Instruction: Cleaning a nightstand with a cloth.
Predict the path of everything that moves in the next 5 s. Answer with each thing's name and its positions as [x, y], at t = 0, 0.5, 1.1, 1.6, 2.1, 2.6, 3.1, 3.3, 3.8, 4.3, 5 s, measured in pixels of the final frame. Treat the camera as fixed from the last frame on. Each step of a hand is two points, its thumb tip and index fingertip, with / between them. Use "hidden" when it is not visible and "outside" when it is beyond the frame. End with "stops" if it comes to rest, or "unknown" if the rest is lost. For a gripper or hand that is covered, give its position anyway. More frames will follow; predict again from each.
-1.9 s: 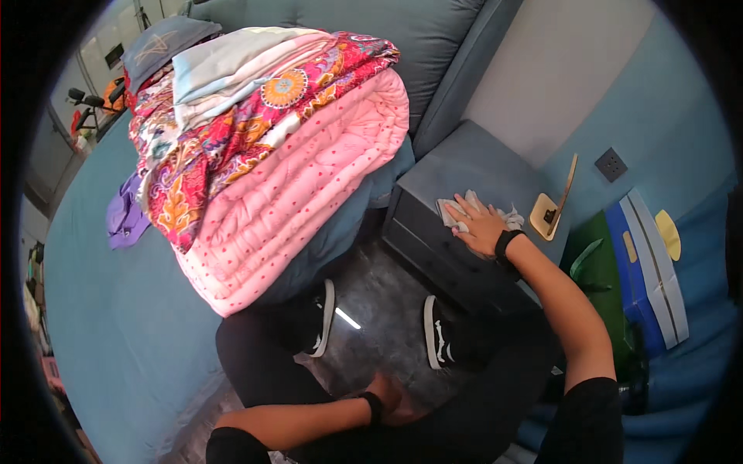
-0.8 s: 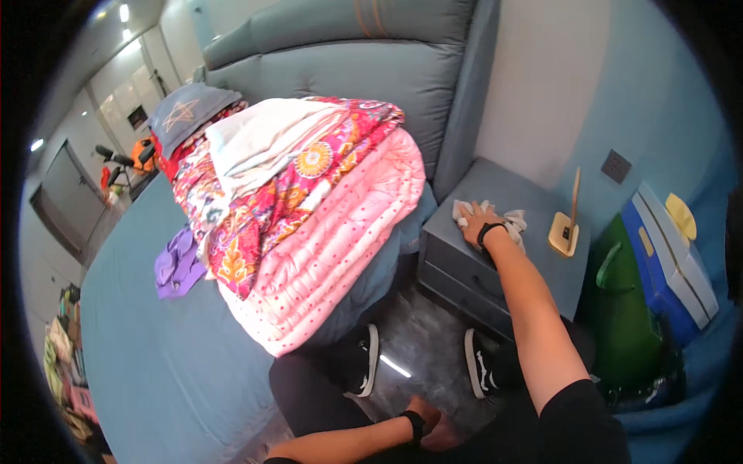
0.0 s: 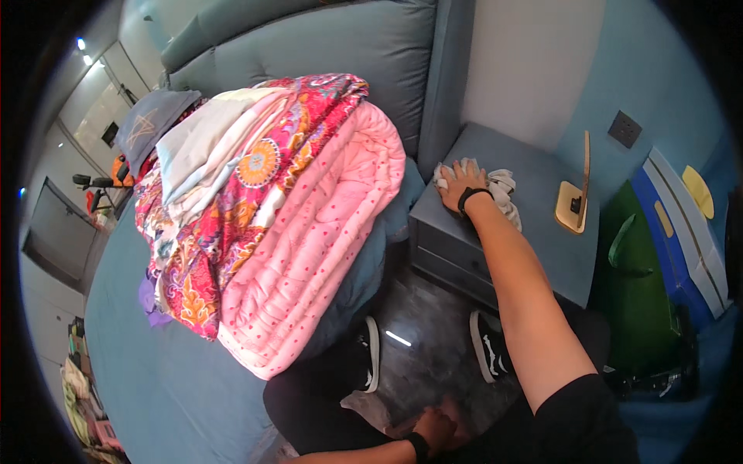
gray cleaning cloth: [484, 189] [485, 198] [488, 218] [484, 212] [487, 221] [490, 219] [489, 211] [488, 204] [482, 183] [481, 174] [482, 170]
left hand: [457, 435]/[445, 430] [444, 410]/[445, 402] [445, 436]/[445, 433] [444, 436]/[439, 428] [443, 432]/[438, 425] [448, 437]/[442, 433] [438, 431]/[438, 426] [441, 437]/[441, 433] [445, 435]/[445, 424] [453, 440]/[449, 436] [453, 410]/[447, 400]
right hand: [440, 186]/[443, 166] [436, 205]/[445, 176] [420, 240]/[442, 192] [414, 227]/[443, 178] [434, 253]/[435, 194] [425, 254]/[442, 196] [419, 239]/[442, 185] [419, 234]/[444, 178] [411, 202]/[443, 161] [414, 190]/[446, 157] [420, 185]/[444, 157]

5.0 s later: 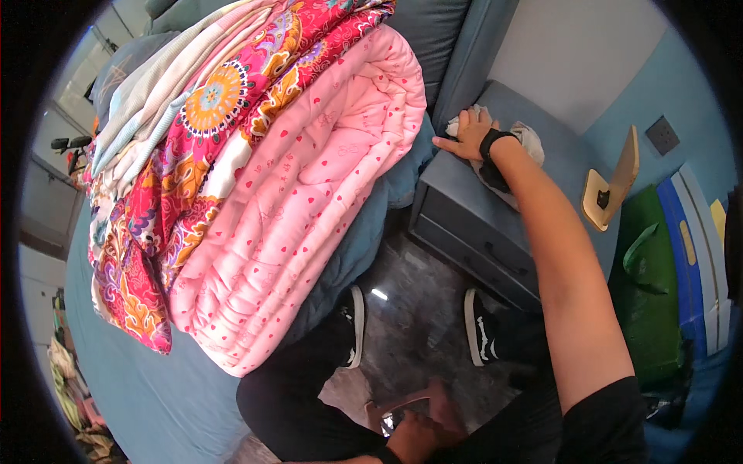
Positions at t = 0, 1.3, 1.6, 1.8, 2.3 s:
gray cleaning cloth: [509, 139] [580, 241] [571, 230] [565, 231] [543, 193]
left hand: [448, 414]/[442, 402] [421, 403]/[418, 393] [420, 406]/[413, 398] [427, 414]/[423, 409] [430, 432]/[426, 428]
right hand: [434, 143]/[464, 116] [578, 252]/[594, 206] [545, 254]/[550, 214] [542, 247]/[552, 217] [534, 200]/[546, 185]

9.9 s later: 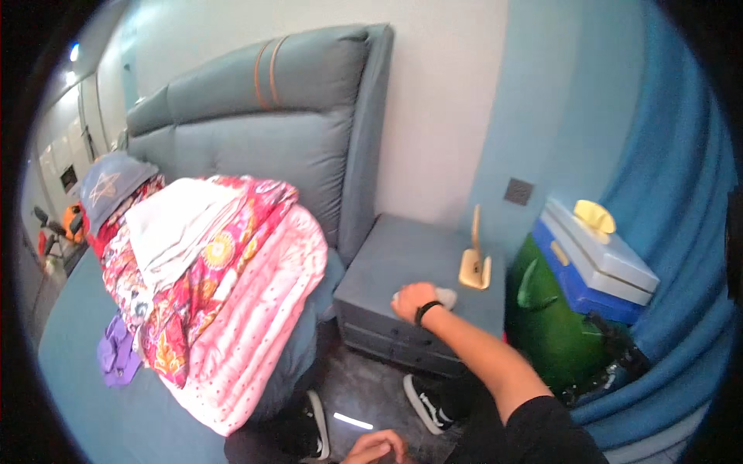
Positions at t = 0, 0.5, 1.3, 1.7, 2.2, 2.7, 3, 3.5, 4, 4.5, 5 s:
gray cleaning cloth: [432, 298] [428, 311] [401, 268] [415, 288] [417, 284] [411, 274] [408, 272] [413, 275] [413, 278] [416, 282] [416, 286]
left hand: [387, 445]/[397, 452] [413, 437]/[423, 444] [423, 437]/[427, 443] [414, 445]/[419, 444] [427, 457]/[431, 455] [418, 453]/[418, 450] [408, 446]/[408, 426] [427, 455]/[442, 400] [423, 446]/[441, 403] [429, 451]/[443, 412] outside/[406, 451]
right hand: [396, 303]/[408, 299] [437, 322]/[427, 296] [401, 274]/[400, 260] [389, 288]/[391, 284] [394, 299]/[395, 295] [396, 290]/[397, 282] [401, 282]/[400, 272] [404, 283]/[402, 267] [405, 282]/[401, 268] [408, 281]/[403, 269] [398, 281]/[400, 276]

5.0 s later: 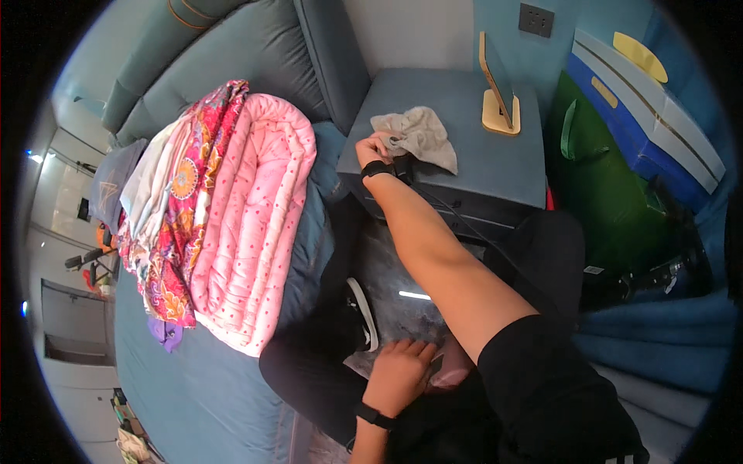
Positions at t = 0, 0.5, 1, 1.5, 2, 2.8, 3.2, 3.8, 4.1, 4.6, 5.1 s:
gray cleaning cloth: [418, 136] [418, 158] [424, 157] [436, 144] [447, 142] [437, 162] [448, 168] [436, 156] [447, 120] [451, 130] [447, 132]
left hand: [429, 369]/[432, 348] [448, 375]/[440, 371] [466, 361]/[459, 355] [473, 333]/[469, 328] [468, 331]/[466, 326] [466, 339]/[467, 334] [459, 345]/[460, 335] [457, 355]/[456, 349] [455, 356]/[455, 349] [454, 356]/[454, 350] [450, 358]/[450, 352]
right hand: [395, 136]/[395, 130] [370, 167]/[373, 166] [407, 144]/[407, 139] [419, 138]/[417, 122] [418, 158]/[421, 142] [415, 159]/[418, 148] [453, 172]/[451, 122] [452, 175]/[446, 155] [477, 125]/[472, 110] [452, 136]/[458, 104] [454, 174]/[445, 137]

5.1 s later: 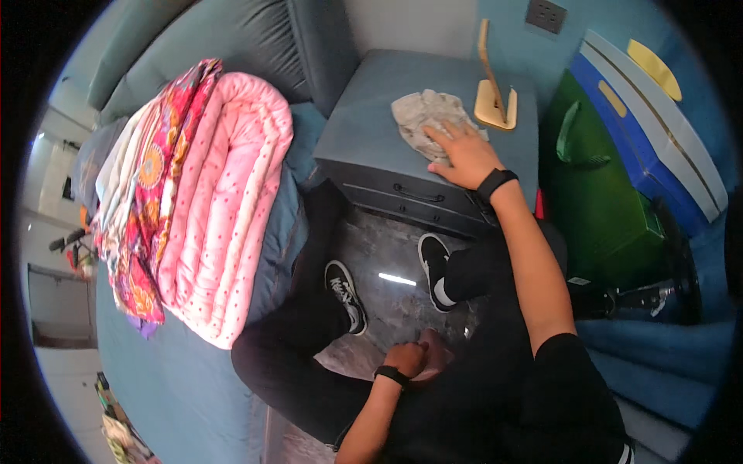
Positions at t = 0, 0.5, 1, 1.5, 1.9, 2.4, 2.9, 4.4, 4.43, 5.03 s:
gray cleaning cloth: [431, 122] [432, 123] [430, 124] [435, 140] [432, 126] [443, 155] [437, 136] [453, 153] [452, 157] [434, 145]
right hand: [435, 167]/[427, 127] [430, 171]/[423, 127] [439, 199]/[423, 126] [453, 166]/[447, 148] [455, 137]/[441, 126] [465, 160]/[455, 158] [458, 152]/[446, 142] [457, 169]/[452, 136] [455, 172]/[449, 141] [443, 150]/[437, 128]

